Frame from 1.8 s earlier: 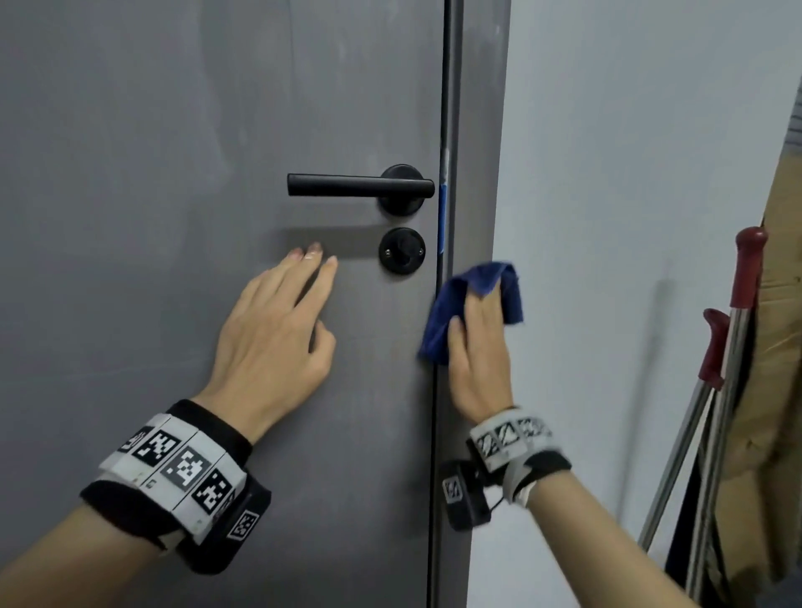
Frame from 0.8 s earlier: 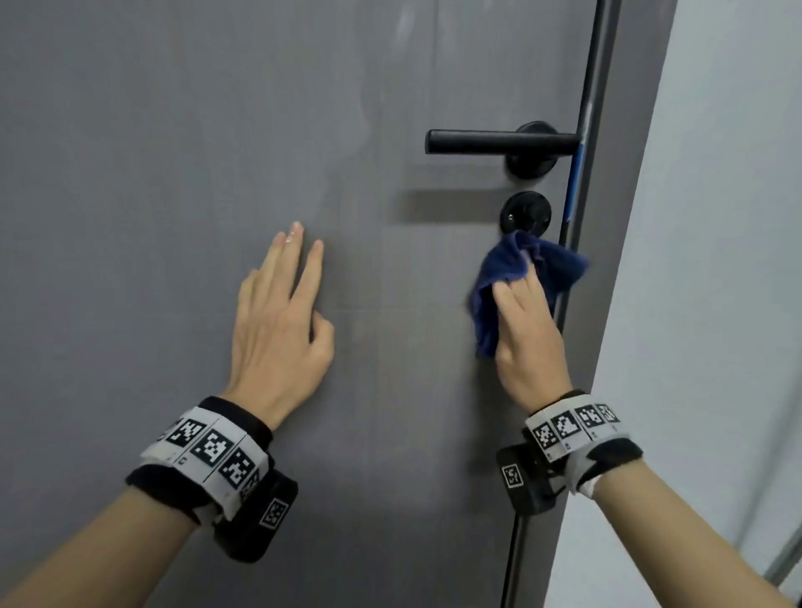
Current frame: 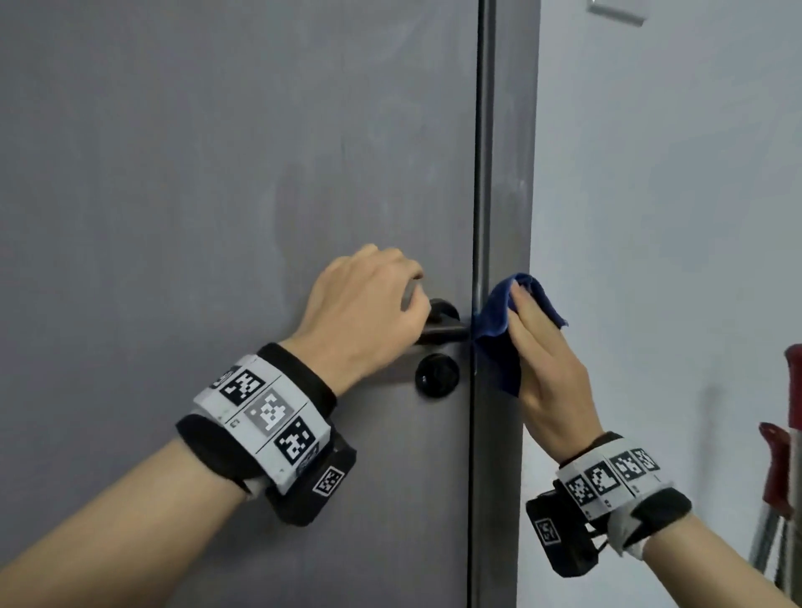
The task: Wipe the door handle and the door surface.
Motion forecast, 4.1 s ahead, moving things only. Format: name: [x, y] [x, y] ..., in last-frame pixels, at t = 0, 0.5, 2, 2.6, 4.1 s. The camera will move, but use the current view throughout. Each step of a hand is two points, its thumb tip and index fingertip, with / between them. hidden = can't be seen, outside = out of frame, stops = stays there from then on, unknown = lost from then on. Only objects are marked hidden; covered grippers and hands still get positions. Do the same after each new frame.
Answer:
blue cloth: [506, 323] [497, 156] [491, 198] [504, 278] [573, 444]
gray door with black lever handles: [238, 288] [238, 288] [238, 288] [238, 288] [163, 142]
left hand: [416, 289]/[417, 284] [410, 27]/outside [448, 311]/[427, 341] [442, 322]/[421, 343] [621, 523]/[529, 536]
right hand: [513, 355]/[507, 302] [482, 178]/[487, 140] [504, 234]/[472, 177] [538, 286]/[484, 269] [676, 437]/[568, 399]

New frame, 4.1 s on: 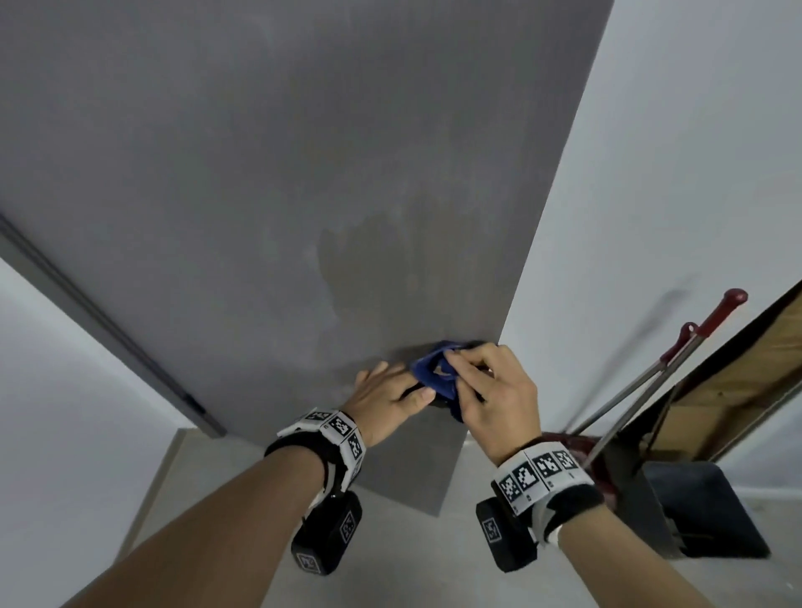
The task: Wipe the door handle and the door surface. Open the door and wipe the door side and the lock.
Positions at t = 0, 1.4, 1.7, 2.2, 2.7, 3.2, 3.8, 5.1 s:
blue cloth: [439, 369] [446, 427] [446, 443] [498, 442] [491, 460] [477, 466] [477, 511] [446, 542]
gray door with black lever handles: [320, 219] [318, 358] [337, 353] [239, 285] [367, 290] [362, 371] [375, 377] [319, 400]
left hand: [432, 388]/[439, 373] [390, 425]/[396, 410] [398, 427]/[396, 425] [387, 462]/[374, 462] [419, 483]/[398, 498] [404, 508]/[379, 511] [389, 525]/[371, 523] [394, 527]/[379, 539]
right hand: [463, 374]/[447, 356] [456, 430]/[459, 429] [468, 440]/[460, 435] [502, 438]/[498, 425] [484, 458]/[497, 436] [487, 473]/[488, 447] [473, 499]/[472, 491] [448, 524]/[447, 525]

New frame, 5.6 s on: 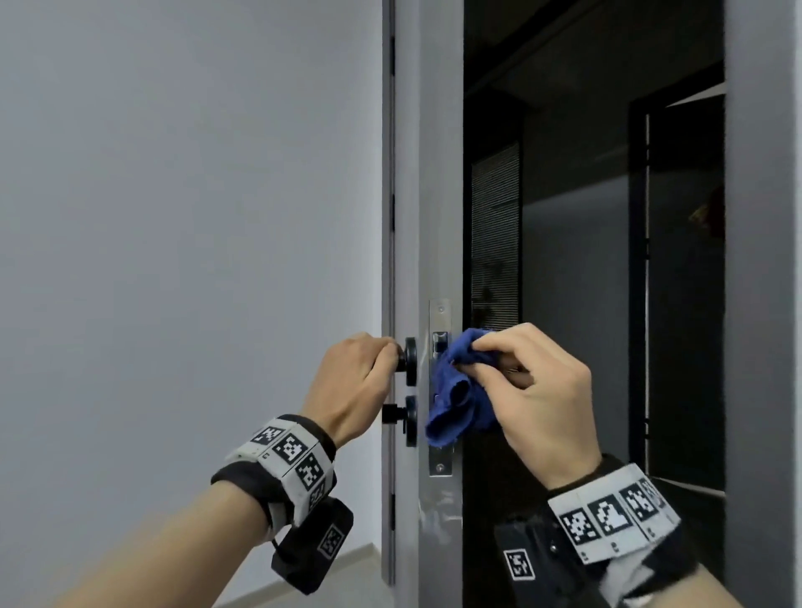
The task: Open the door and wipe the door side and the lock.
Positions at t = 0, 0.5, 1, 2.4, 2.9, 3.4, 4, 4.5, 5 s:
blue cloth: [457, 386] [446, 364] [421, 546] [416, 314] [427, 434] [371, 490] [361, 510] [381, 459] [349, 440]
gray door with black lever handles: [432, 288] [432, 290] [423, 290] [432, 362] [437, 375] [384, 409] [336, 413] [345, 435] [305, 420]
left hand: [390, 344]/[376, 377] [404, 343]/[381, 378] [392, 351]/[385, 378] [419, 335]/[403, 348] [430, 457]/[412, 467] [369, 521]/[344, 537] [334, 552]/[358, 512] [325, 437]/[296, 409] [269, 433]/[246, 408]
right hand: [473, 364]/[472, 349] [462, 353]/[471, 358] [432, 546]/[423, 536] [475, 376]/[475, 373] [485, 370]/[486, 362] [423, 368]/[423, 357] [359, 528]/[360, 490] [390, 470]/[406, 455] [357, 442]/[371, 430]

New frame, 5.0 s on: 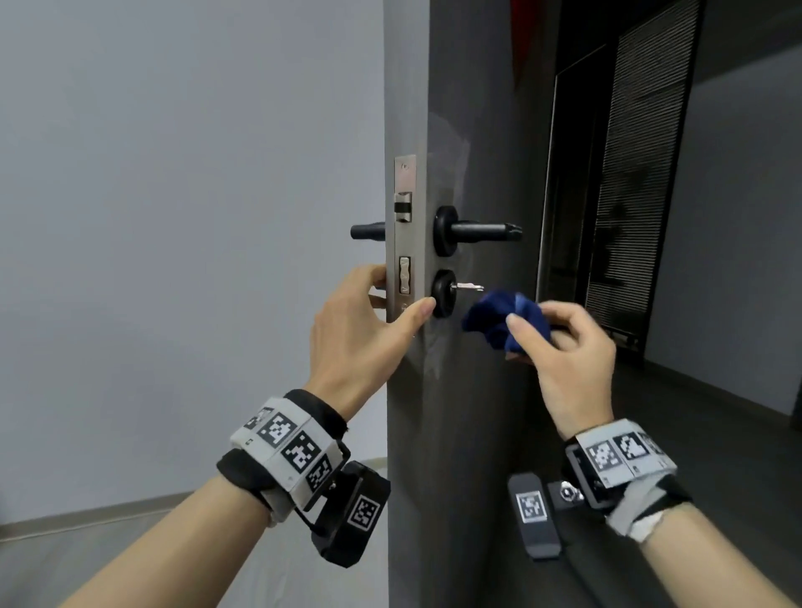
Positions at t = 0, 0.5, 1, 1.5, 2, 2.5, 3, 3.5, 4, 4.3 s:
blue cloth: [504, 320] [413, 293] [355, 336] [394, 288] [360, 307] [346, 325] [350, 284] [356, 226] [309, 260] [313, 307]
gray door with black lever handles: [466, 288] [416, 311] [420, 300] [422, 285] [418, 275] [427, 262] [436, 241] [407, 231] [393, 235] [392, 240]
left hand: [432, 297]/[406, 274] [376, 346]/[355, 270] [331, 371]/[311, 271] [325, 380]/[302, 285] [317, 377]/[297, 291] [314, 373]/[294, 288] [310, 307]/[302, 271] [285, 301]/[281, 292] [283, 302]/[276, 291] [278, 300]/[274, 287]
right hand: [513, 321]/[528, 312] [429, 300]/[422, 286] [352, 353]/[358, 330] [391, 293]/[398, 285] [359, 309]/[365, 303] [346, 337]/[351, 328] [353, 302]/[349, 279] [355, 246]/[357, 224] [316, 270]/[313, 252] [322, 319]/[315, 303]

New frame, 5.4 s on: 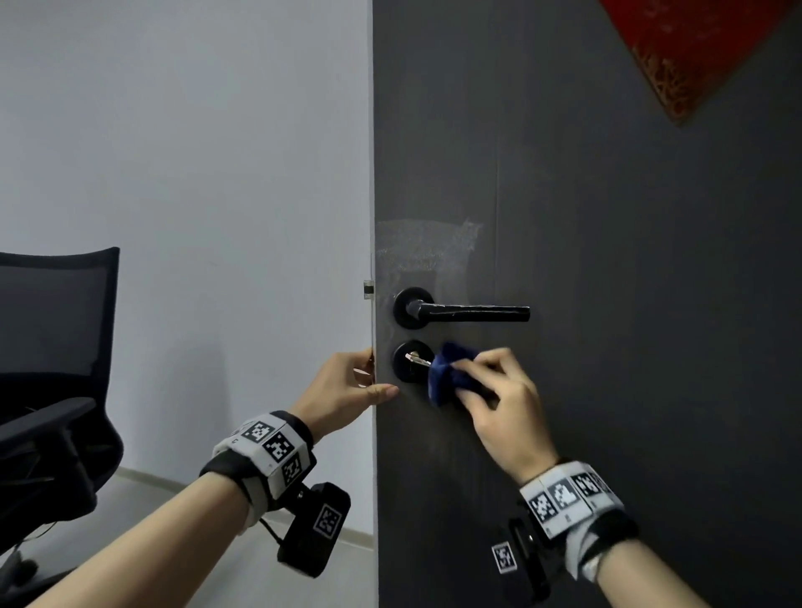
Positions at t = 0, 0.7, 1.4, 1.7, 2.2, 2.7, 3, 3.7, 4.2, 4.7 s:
blue cloth: [451, 374] [366, 247] [376, 345] [378, 294] [427, 255] [490, 264] [426, 286] [493, 304] [450, 293] [423, 316]
gray door with black lever handles: [586, 301] [587, 236] [564, 262] [559, 259] [570, 242] [570, 242] [573, 253] [590, 261] [609, 276] [595, 278]
left hand: [396, 388]/[399, 367] [371, 268]/[381, 221] [384, 358]/[390, 355] [381, 299]/[386, 300] [428, 254]/[430, 233] [373, 240]/[370, 227] [390, 341]/[387, 298] [395, 341]/[389, 296] stops
right hand: [463, 387]/[459, 363] [489, 321]/[494, 289] [491, 331]/[491, 316] [485, 329]/[486, 314] [451, 315]/[472, 241] [477, 279]/[483, 255] [420, 301]/[420, 275] [517, 309]/[491, 303] [477, 297]/[444, 275] [440, 325]/[421, 308]

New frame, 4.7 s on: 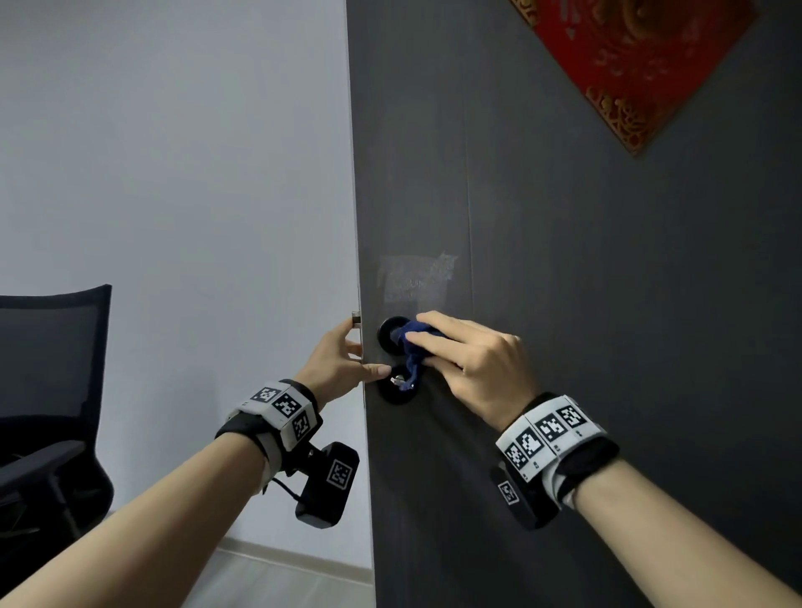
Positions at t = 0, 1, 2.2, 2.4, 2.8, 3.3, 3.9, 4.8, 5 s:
blue cloth: [414, 346] [387, 357] [405, 303] [389, 297] [392, 323] [373, 323] [424, 322] [378, 250] [395, 269]
gray door with black lever handles: [579, 301] [557, 316] [497, 218] [503, 215] [500, 232] [501, 235] [507, 221] [505, 211] [505, 209]
left hand: [389, 369]/[383, 327] [384, 376]/[373, 328] [348, 308]/[369, 290] [331, 318]/[370, 297] [334, 323]/[367, 309] [323, 327]/[369, 313] [355, 312]/[372, 305] [340, 308]/[372, 281] [330, 299]/[367, 294]
right hand: [431, 355]/[412, 338] [399, 351]/[391, 339] [429, 308]/[420, 287] [379, 296]/[395, 305] [400, 323]/[400, 314] [374, 323]/[367, 319] [439, 301]/[444, 302] [388, 253]/[387, 240] [406, 266]/[406, 256]

